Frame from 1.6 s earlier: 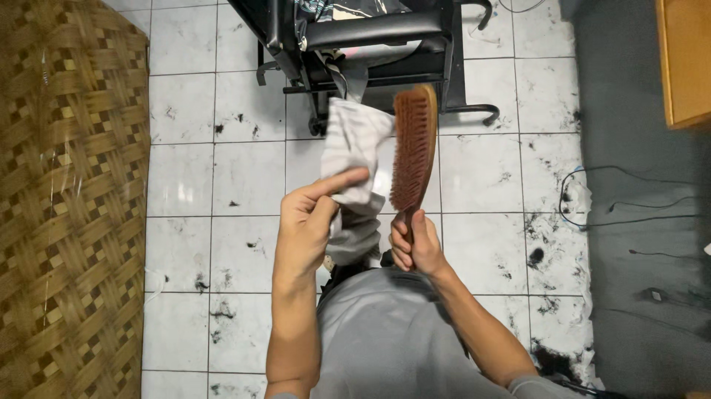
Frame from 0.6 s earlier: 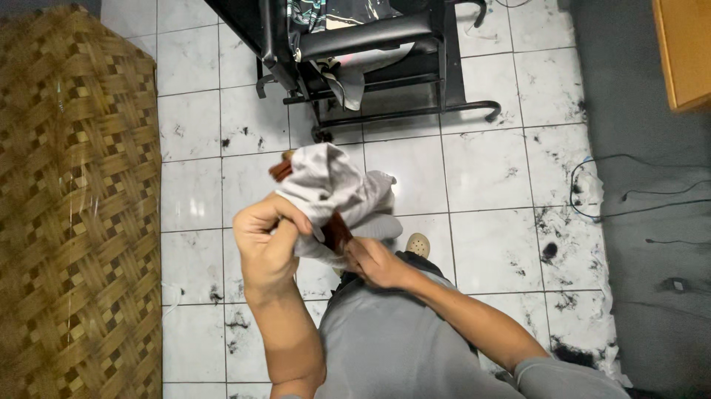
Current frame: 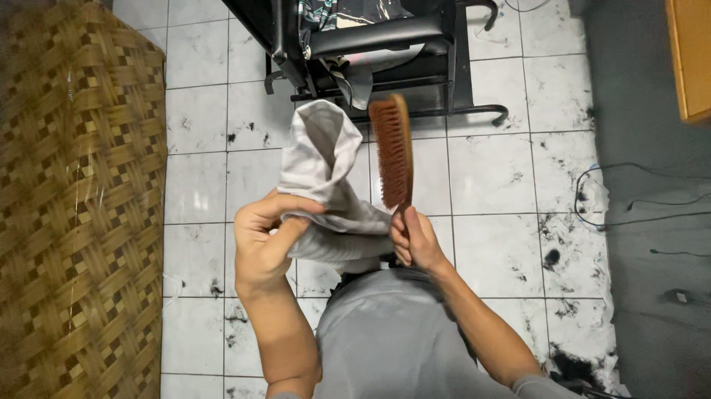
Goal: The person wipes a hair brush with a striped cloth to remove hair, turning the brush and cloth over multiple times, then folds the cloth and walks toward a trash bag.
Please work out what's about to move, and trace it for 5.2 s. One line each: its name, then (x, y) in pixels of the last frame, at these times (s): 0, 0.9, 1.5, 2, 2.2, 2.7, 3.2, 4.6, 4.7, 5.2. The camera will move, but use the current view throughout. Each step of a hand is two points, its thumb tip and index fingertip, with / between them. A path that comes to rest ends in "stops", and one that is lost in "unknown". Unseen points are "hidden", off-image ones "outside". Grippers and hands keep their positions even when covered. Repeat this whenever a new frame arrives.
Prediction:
wooden brush with reddish bristles: (396, 164) (388, 159) (372, 176) (375, 185) (376, 189) (376, 173) (376, 153) (391, 157) (385, 172) (396, 139)
striped barber cloth: (331, 194) (312, 184) (269, 198) (259, 197) (265, 179) (292, 171) (264, 143) (373, 230) (379, 229) (396, 235)
left hand: (298, 222)/(307, 217) (317, 232)/(309, 169) (284, 204)/(227, 158) (258, 170)/(187, 131) (273, 183)/(218, 135) (287, 155)/(221, 118) (314, 148)/(265, 115) (375, 244)/(361, 244) (377, 241)/(370, 248) (426, 291)/(413, 289)
right hand: (413, 214)/(404, 237) (394, 217)/(389, 239) (399, 206)/(401, 229) (395, 245)/(404, 249) (402, 213)/(412, 231) (403, 242)/(413, 254) (408, 212)/(407, 237) (404, 227)/(418, 214) (411, 230)/(414, 211) (397, 175)/(414, 183)

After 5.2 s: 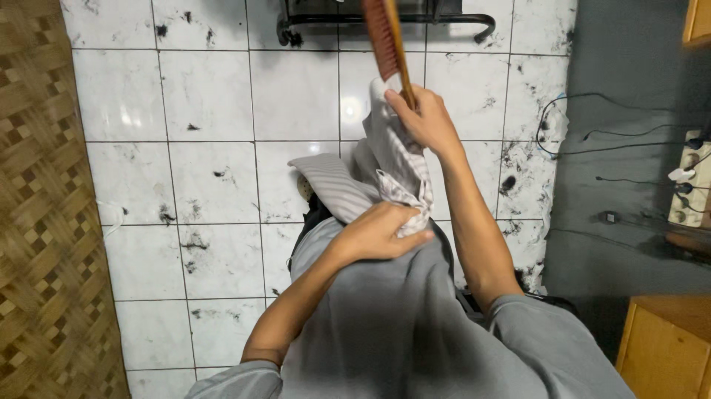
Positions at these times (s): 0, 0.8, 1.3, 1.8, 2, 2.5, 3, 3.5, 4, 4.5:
wooden brush with reddish bristles: (391, 47) (390, 119) (352, 163) (449, 72) (342, 166) (449, 63) (389, 168) (421, 140) (428, 92) (380, 165)
striped barber cloth: (389, 172) (355, 164) (337, 177) (335, 167) (318, 160) (338, 128) (312, 148) (248, 132) (318, 116) (279, 149)
left hand: (424, 236)/(407, 231) (328, 157)/(353, 152) (294, 147)/(336, 167) (280, 155)/(323, 170) (250, 139)/(309, 149) (284, 129)/(323, 135) (203, 113)/(265, 100) (58, 168)/(122, 142) (264, 99)/(304, 90) (171, 148)/(228, 113)
right hand: (390, 97)/(409, 107) (401, 154)/(406, 169) (371, 171)/(381, 177) (439, 144)/(416, 176) (368, 187)/(368, 194) (446, 144)/(424, 165) (399, 176)/(411, 184) (436, 166)/(440, 160) (431, 159)/(411, 184) (386, 166)/(401, 185)

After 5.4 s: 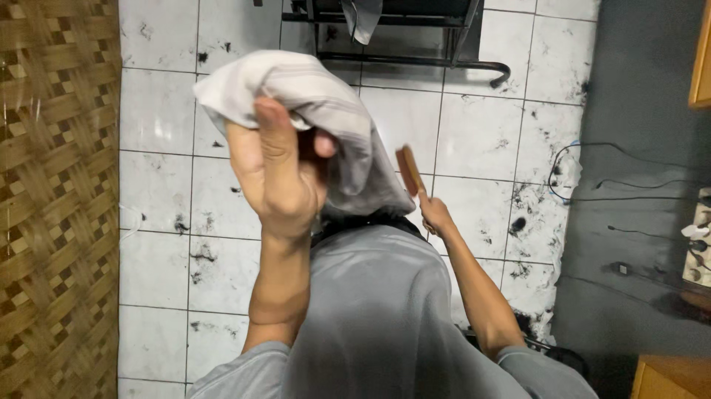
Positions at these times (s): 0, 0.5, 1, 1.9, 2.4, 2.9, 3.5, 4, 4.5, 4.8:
wooden brush with reddish bristles: (411, 174) (384, 181) (435, 92) (401, 99) (421, 91) (379, 137) (354, 159) (409, 116) (385, 204) (391, 120)
striped barber cloth: (322, 116) (332, 117) (375, 87) (362, 109) (320, 103) (339, 94) (338, 125) (333, 150) (295, 154) (349, 166)
left hand: (253, 111)/(297, 105) (312, 114)/(334, 100) (348, 96)/(343, 113) (342, 124)/(370, 145) (278, 121)/(313, 134) (288, 107)/(344, 150) (293, 102)/(278, 54) (244, 123)/(263, 127) (188, 148)/(208, 146) (308, 146)/(323, 132)
right hand: (421, 188)/(423, 203) (388, 184)/(399, 200) (421, 159)/(406, 178) (390, 168)/(381, 184) (425, 147)/(412, 162) (379, 164)/(391, 162) (378, 191)/(376, 193) (418, 165)/(407, 187) (390, 207)/(401, 218) (383, 174)/(392, 175)

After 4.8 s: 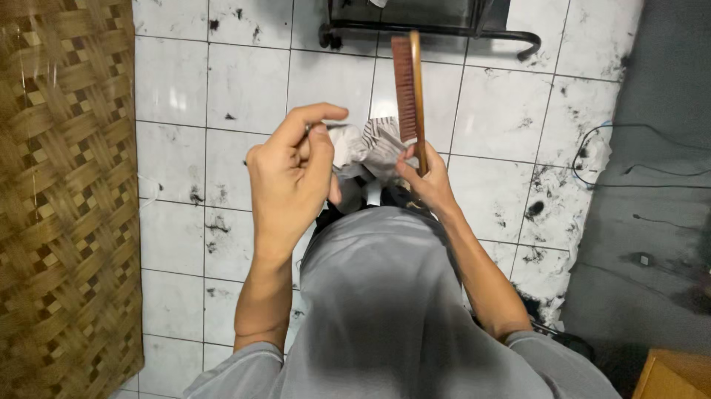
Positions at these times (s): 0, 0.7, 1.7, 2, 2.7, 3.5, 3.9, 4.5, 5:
wooden brush with reddish bristles: (411, 100) (421, 89) (394, 176) (425, 130) (411, 152) hidden hidden (472, 102) (417, 170)
striped barber cloth: (364, 150) (376, 132) (379, 138) (373, 172) (310, 187) (345, 170) (356, 145) (368, 140) (330, 155)
left hand: (319, 130)/(336, 115) (371, 141)/(363, 129) (366, 49)/(382, 64) (328, 100)/(343, 111) (215, 128)/(181, 91) (328, 119)/(349, 62) (355, 124)/(364, 58) (347, 113)/(344, 108) (326, 100)/(328, 135)
right hand: (399, 158)/(409, 159) (405, 155)/(407, 151) (405, 186)/(411, 190) (451, 163)/(443, 180) (424, 163)/(431, 172) (424, 164)/(419, 165) (403, 163)/(399, 159) (440, 177)/(415, 172) (405, 180)/(415, 171)

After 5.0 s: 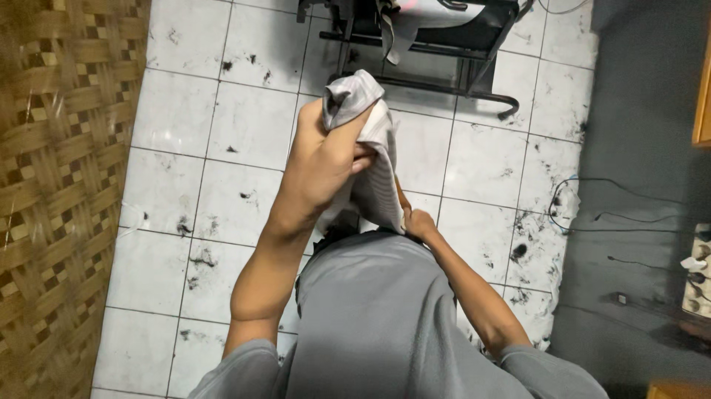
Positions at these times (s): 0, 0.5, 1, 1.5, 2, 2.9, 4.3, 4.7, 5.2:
wooden brush with reddish bristles: (403, 199) (442, 134) (471, 135) (511, 105) (446, 217) (472, 157) (442, 199) (615, 171) (580, 142)
striped barber cloth: (370, 150) (368, 156) (400, 190) (388, 141) (353, 171) (379, 198) (375, 183) (420, 198) (421, 186)
left hand: (373, 101)/(371, 131) (381, 180)/(382, 172) (306, 183)/(310, 170) (259, 100)/(274, 70) (285, 216)/(296, 209) (274, 184)/(278, 166) (325, 196)/(328, 185) (383, 214)/(351, 161) (384, 186)/(384, 167)
right hand: (393, 208)/(401, 201) (404, 186)/(405, 187) (484, 209)/(486, 184) (530, 154)/(537, 144) (482, 237)/(476, 232) (490, 199)/(484, 192) (457, 246)/(456, 244) (515, 223)/(504, 207) (477, 216)/(502, 197)

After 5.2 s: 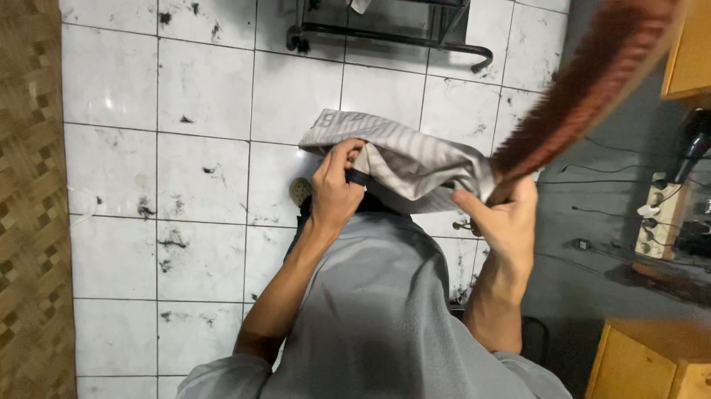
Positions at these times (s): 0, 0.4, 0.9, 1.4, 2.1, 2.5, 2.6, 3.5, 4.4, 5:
wooden brush with reddish bristles: (572, 105) (455, 113) (446, 112) (563, 88) (484, 162) (413, 162) (454, 163) (601, 178) (616, 142) (550, 153)
striped barber cloth: (400, 161) (362, 155) (389, 188) (431, 178) (379, 181) (360, 170) (367, 168) (425, 191) (420, 164) (396, 165)
left hand: (360, 161)/(357, 141) (397, 194)/(416, 162) (339, 153)/(340, 162) (364, 169)/(374, 163) (376, 166)/(397, 172) (346, 156)/(348, 154) (333, 148)/(330, 141) (393, 188)/(397, 170) (307, 123)/(304, 116) (299, 136)/(286, 114)
right hand: (460, 192)/(486, 168) (408, 178)/(421, 169) (435, 207)/(423, 179) (509, 174)/(506, 141) (415, 190)/(412, 181) (410, 191)/(406, 194) (431, 187)/(430, 188) (506, 219)/(497, 218) (546, 170)/(549, 175) (516, 183)/(517, 185)

